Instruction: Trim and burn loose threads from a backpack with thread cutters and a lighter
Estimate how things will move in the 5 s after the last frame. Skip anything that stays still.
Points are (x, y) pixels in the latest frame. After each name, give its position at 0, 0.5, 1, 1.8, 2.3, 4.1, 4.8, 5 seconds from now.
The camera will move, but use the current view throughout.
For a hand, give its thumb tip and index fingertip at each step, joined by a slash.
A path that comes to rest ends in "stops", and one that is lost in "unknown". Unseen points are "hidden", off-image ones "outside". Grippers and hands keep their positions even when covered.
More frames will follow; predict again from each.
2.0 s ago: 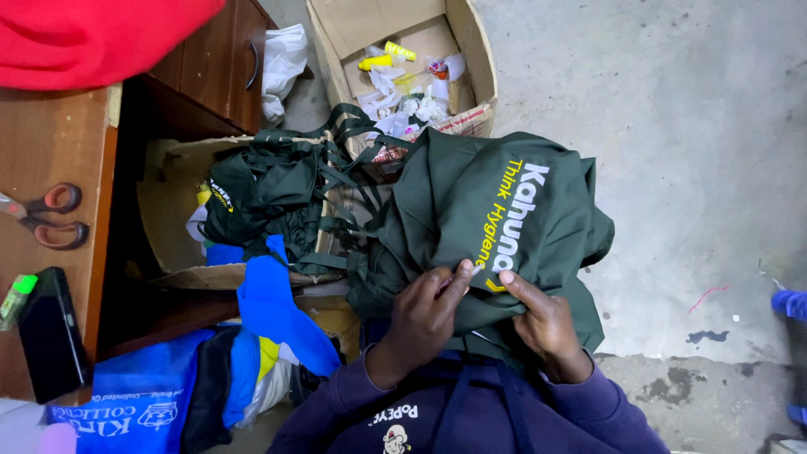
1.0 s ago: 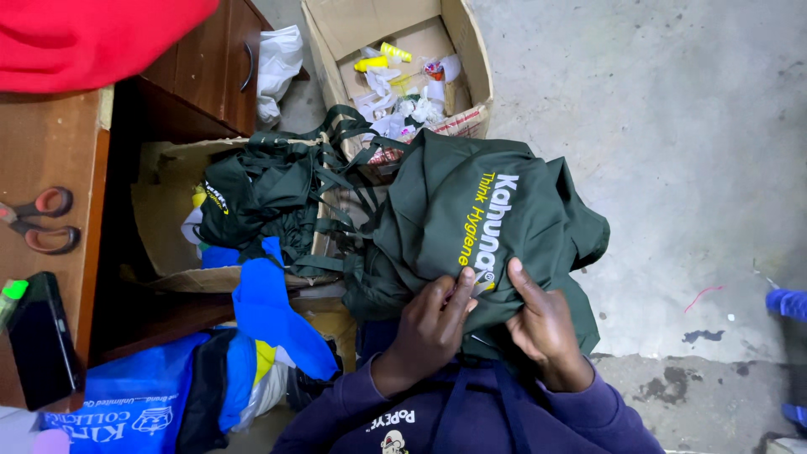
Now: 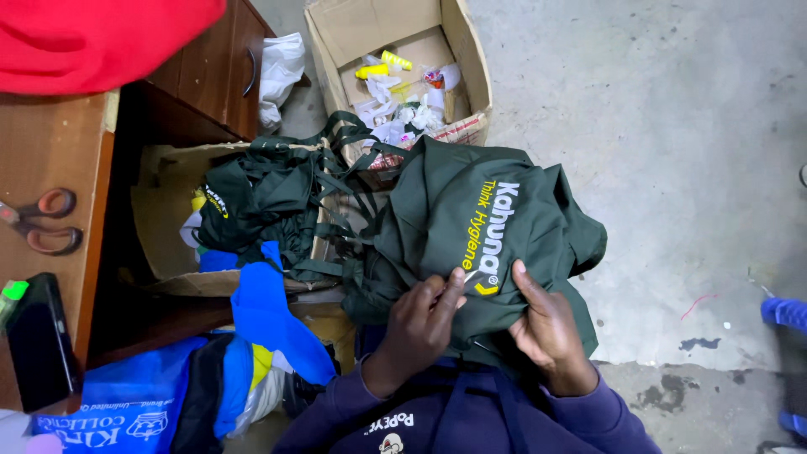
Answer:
dark green Kahuna logo fabric bag: (480, 240) (481, 238) (481, 238) (480, 240) (482, 241) (489, 253) (454, 257) (454, 251)
small pink thread cutters: (465, 280) (472, 284) (480, 297) (485, 297) (483, 296) (420, 207) (378, 232) (317, 203)
left hand: (460, 296)/(461, 274) (467, 301)/(468, 276) (475, 316)/(478, 287) (476, 312)/(485, 289) (473, 309)/(480, 285) (420, 212)/(409, 181) (386, 251)/(405, 253) (322, 207)/(317, 202)
right hand: (517, 265)/(497, 253) (513, 270)/(497, 257) (508, 273)/(503, 255) (508, 277)/(516, 295) (510, 277)/(495, 265) (504, 306)/(488, 288) (486, 288)/(491, 236) (516, 282)/(508, 245)

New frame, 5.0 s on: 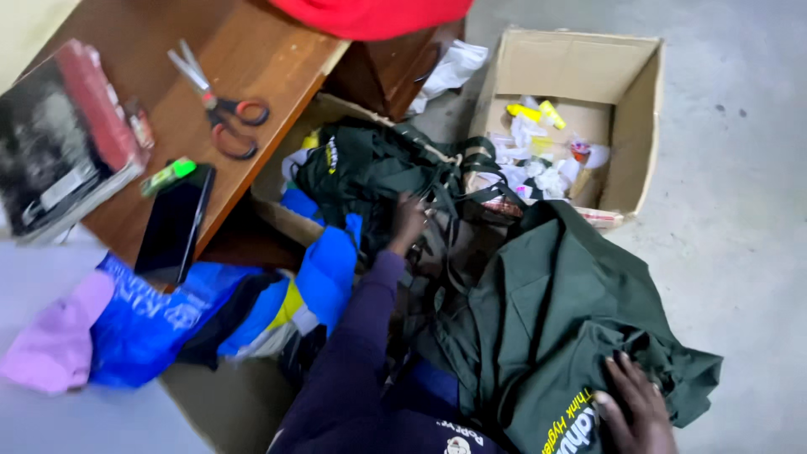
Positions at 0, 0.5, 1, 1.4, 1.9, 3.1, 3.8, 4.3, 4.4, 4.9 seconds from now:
dark green Kahuna logo fabric bag: (574, 347) (572, 358) outside outside outside hidden hidden hidden hidden hidden
dark green Kahuna logo fabric bag: (372, 170) (369, 172) (598, 336) (629, 369) (633, 384) (596, 373) (614, 393) (614, 394) (616, 394) (633, 410)
small pink thread cutters: (426, 208) (390, 182) hidden hidden hidden (584, 401) (584, 407) stops
left hand: (428, 214)/(427, 208) (401, 172)/(414, 171) (591, 393)/(606, 415) (563, 292)/(544, 298) (593, 407)/(562, 422) (582, 414)/(609, 400) (587, 417)/(604, 406) (592, 420)/(616, 410) (591, 418)/(613, 411) (595, 429)/(613, 407)
right hand: (600, 401)/(610, 361) (686, 400)/(662, 385) (630, 438)/(646, 412) outside (658, 430)/(650, 373) (619, 428)/(634, 396) (625, 430)/(633, 403) (621, 438)/(626, 410) (616, 441)/(623, 413) (627, 446)/(641, 419)

